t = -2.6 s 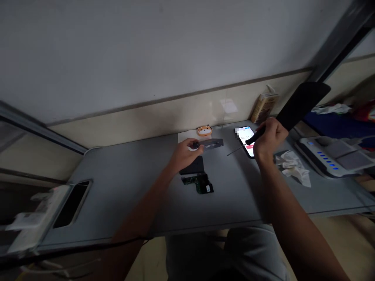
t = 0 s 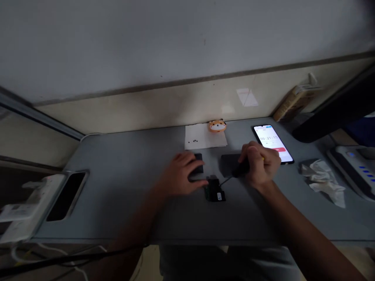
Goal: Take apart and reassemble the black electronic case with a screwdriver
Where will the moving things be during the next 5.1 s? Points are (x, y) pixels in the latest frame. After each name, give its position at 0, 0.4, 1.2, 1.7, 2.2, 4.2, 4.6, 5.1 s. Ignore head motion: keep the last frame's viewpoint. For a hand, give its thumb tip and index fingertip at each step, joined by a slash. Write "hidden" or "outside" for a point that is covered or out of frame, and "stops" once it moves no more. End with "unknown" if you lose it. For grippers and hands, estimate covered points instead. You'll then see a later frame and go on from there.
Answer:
black and yellow screwdriver: (241, 169) (239, 176) (254, 163) (246, 146) (249, 144) hidden (236, 178) (236, 178)
left hand: (205, 179)/(202, 165) (223, 203)/(217, 182) (216, 179)/(213, 180) (211, 134)/(210, 135) (208, 158)/(207, 154) (202, 196)/(201, 172) (198, 185)/(197, 173) (199, 182)/(196, 182)
right hand: (249, 146)/(241, 166) (243, 158)/(241, 176) (276, 139)/(258, 157) (257, 126)/(247, 140) (261, 126)/(251, 137) unknown

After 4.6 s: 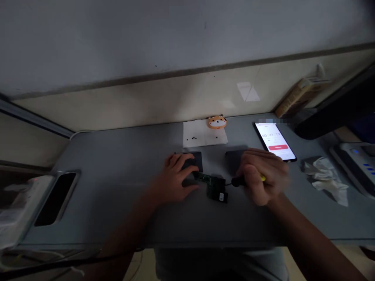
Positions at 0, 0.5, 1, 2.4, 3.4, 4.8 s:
black and yellow screwdriver: (241, 181) (240, 180) (234, 182) (237, 183) (229, 181) (249, 152)
green circuit board: (214, 187) (214, 191) (214, 192) (214, 195) (196, 175) (213, 200)
left hand: (198, 185)/(197, 172) (199, 182)/(196, 182) (181, 160)/(183, 157) (225, 205)/(217, 181) (193, 162)/(195, 161) (219, 187)/(212, 177)
right hand: (246, 165)/(243, 184) (242, 161)/(242, 180) (239, 171)/(233, 184) (245, 163)/(237, 181) (226, 157)/(227, 176) (264, 128)/(250, 146)

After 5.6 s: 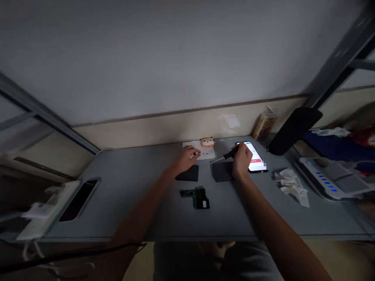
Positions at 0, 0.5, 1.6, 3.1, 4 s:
black and yellow screwdriver: (230, 154) (228, 154) (234, 153) (217, 157) (215, 156)
green circuit board: (197, 197) (197, 197) (207, 198) (205, 193) (205, 193)
left hand: (198, 155)/(199, 157) (184, 172)/(185, 174) (210, 198)/(211, 194) (184, 171)/(187, 171) (182, 169)/(184, 171)
right hand: (241, 141)/(233, 149) (240, 139)/(231, 148) (246, 141)/(237, 148) (230, 140)/(222, 152) (222, 138)/(217, 151)

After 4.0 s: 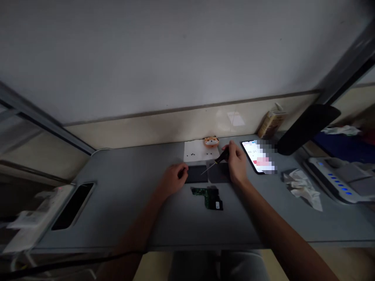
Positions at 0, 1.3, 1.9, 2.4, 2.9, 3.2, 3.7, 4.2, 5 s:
black and yellow screwdriver: (222, 158) (230, 158) (223, 164) (259, 155) (216, 174) (221, 170) (222, 167) (229, 176) (217, 195)
green circuit board: (210, 197) (210, 197) (210, 197) (210, 197) (210, 197) (210, 197) (210, 197) (210, 197) (202, 181)
left hand: (185, 171)/(187, 173) (185, 166)/(188, 165) (183, 167)/(188, 169) (181, 163)/(186, 161) (180, 165)/(183, 165) (185, 168)/(186, 166) (183, 168)/(185, 165) (179, 166)/(183, 168) (179, 171)/(182, 170)
right hand: (231, 138)/(223, 152) (241, 139)/(233, 150) (228, 148)/(222, 160) (262, 136)/(261, 152) (203, 166)/(212, 174) (213, 164)/(215, 168) (214, 163)/(216, 167) (218, 170)/(221, 178) (206, 194)/(207, 191)

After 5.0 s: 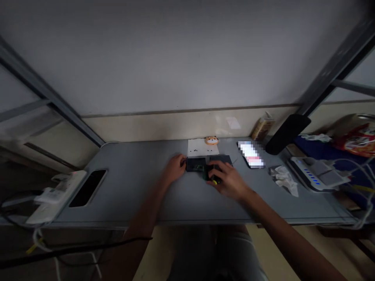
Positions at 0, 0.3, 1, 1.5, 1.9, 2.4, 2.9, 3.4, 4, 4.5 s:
black and yellow screwdriver: (216, 180) (208, 162) (208, 166) (234, 151) (227, 146) (228, 146) (228, 146) (229, 147) (224, 149) (226, 145)
green circuit board: (204, 170) (197, 161) (196, 165) (200, 165) (202, 164) stops
left hand: (183, 163)/(187, 162) (184, 162)/(187, 161) (185, 163)/(188, 162) (190, 154)/(192, 153) (204, 169)/(207, 154) (205, 170)/(207, 158) (207, 170)/(209, 159) (208, 170)/(209, 160) (203, 157)/(203, 157) (206, 158)/(205, 157)
right hand: (207, 180)/(208, 178) (203, 167)/(202, 164) (202, 171)/(200, 166) (230, 143)/(223, 148) (230, 136)/(224, 147) (231, 135)/(226, 145) (231, 135)/(227, 145) (235, 135)/(228, 144) (229, 135)/(224, 147) (227, 135)/(227, 143)

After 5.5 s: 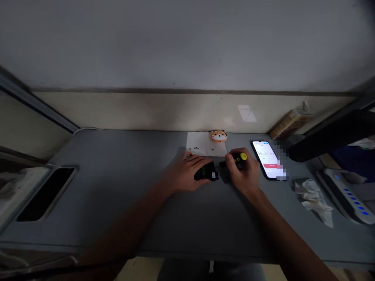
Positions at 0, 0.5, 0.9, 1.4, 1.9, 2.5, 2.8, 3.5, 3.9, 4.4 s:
black and yellow screwdriver: (233, 161) (239, 159) (241, 157) (241, 159) (241, 159) (234, 160) (232, 159) (226, 148) (226, 147) (229, 148)
left hand: (210, 180)/(213, 163) (208, 171)/(207, 172) (206, 168)/(207, 170) (207, 168)/(207, 170) (207, 168)/(207, 170) (209, 180)/(212, 163) (208, 179)/(213, 166) (208, 178)/(209, 173) stops
right hand: (226, 154)/(228, 159) (241, 147)/(238, 154) (246, 145)/(242, 153) (245, 147)/(241, 154) (246, 147)/(241, 154) (231, 150)/(232, 156) (229, 152)/(230, 157) (213, 142)/(218, 144) (243, 131)/(227, 143) (242, 132)/(231, 140)

